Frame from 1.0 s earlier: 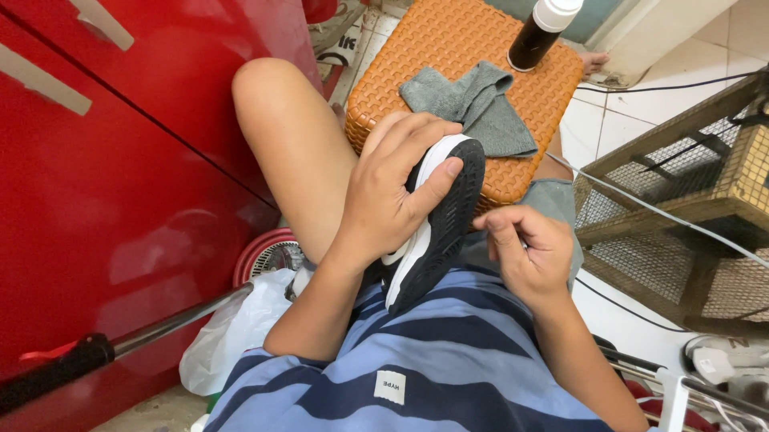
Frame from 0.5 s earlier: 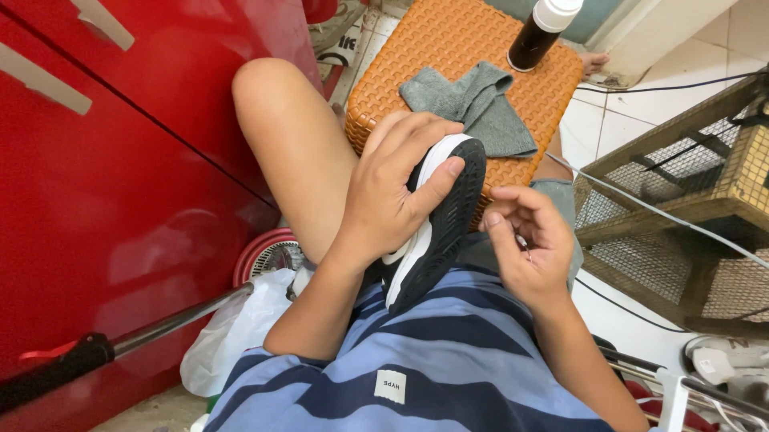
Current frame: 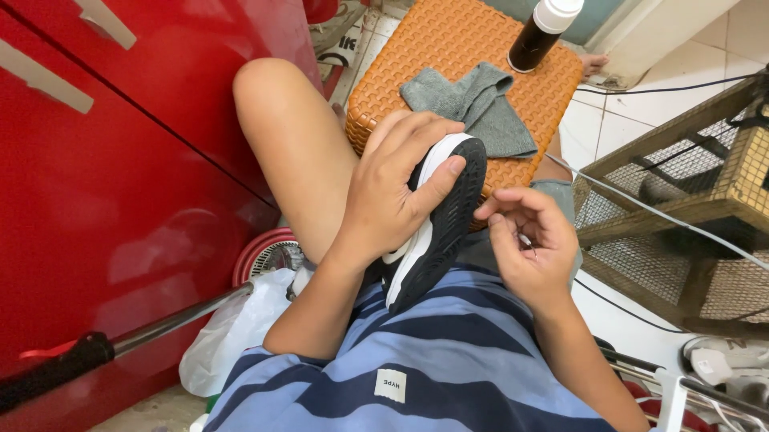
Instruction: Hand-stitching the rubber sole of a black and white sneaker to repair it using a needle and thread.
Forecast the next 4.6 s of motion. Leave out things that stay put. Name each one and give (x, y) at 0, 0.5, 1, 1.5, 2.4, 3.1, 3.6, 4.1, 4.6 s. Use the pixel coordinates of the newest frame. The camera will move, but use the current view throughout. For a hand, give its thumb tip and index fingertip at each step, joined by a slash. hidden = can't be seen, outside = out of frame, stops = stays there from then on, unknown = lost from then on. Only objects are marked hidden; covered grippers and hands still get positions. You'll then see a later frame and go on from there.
black and white sneaker: (430, 223) (430, 223) (430, 223) (429, 224) (430, 218) (430, 215) (432, 213) (413, 207) (384, 194)
thin metal needle: hidden hidden hidden hidden (482, 227) (464, 206) (456, 208) (460, 210) (469, 208)
left hand: (457, 158)/(461, 131) (456, 157)/(458, 130) (454, 158)/(457, 132) (453, 157)/(457, 131) (448, 157)/(452, 131) (445, 153)/(449, 128) (446, 154)/(451, 129) (404, 125)/(411, 105) (449, 205)/(453, 176)
right hand: (497, 212)/(500, 197) (481, 217)/(496, 201) (479, 218)/(490, 202) (483, 221)/(503, 238) (505, 224)/(496, 221) (480, 216)/(475, 208) (475, 218)/(467, 208) (480, 218)/(469, 208) (486, 214)/(478, 205)

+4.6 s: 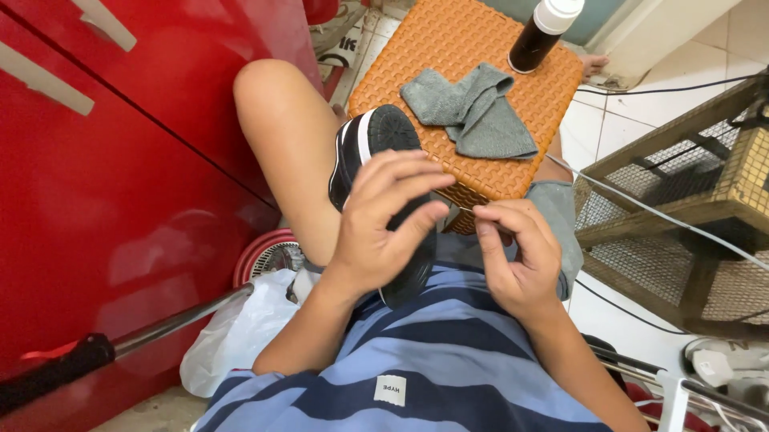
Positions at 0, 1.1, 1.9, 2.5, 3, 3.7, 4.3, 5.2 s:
black and white sneaker: (382, 198) (382, 196) (382, 196) (382, 196) (382, 196) (373, 221) (417, 207) (398, 218)
thin metal needle: (467, 210) (502, 211) (495, 222) (508, 209) (512, 227) hidden hidden (430, 242)
left hand: (448, 207)/(452, 179) (471, 208)/(482, 205) (486, 227)/(489, 219) (455, 203)/(470, 196) (347, 83)/(351, 64) (314, 122)/(375, 128) (400, 201)/(449, 110) (361, 189)/(424, 125)
right hand: (485, 216)/(476, 207) (515, 219)/(514, 213) (505, 224)/(505, 219) (521, 215)/(511, 207) (462, 242)/(502, 197) (476, 237)/(468, 252) (482, 246)/(474, 223) (454, 241)/(444, 237)

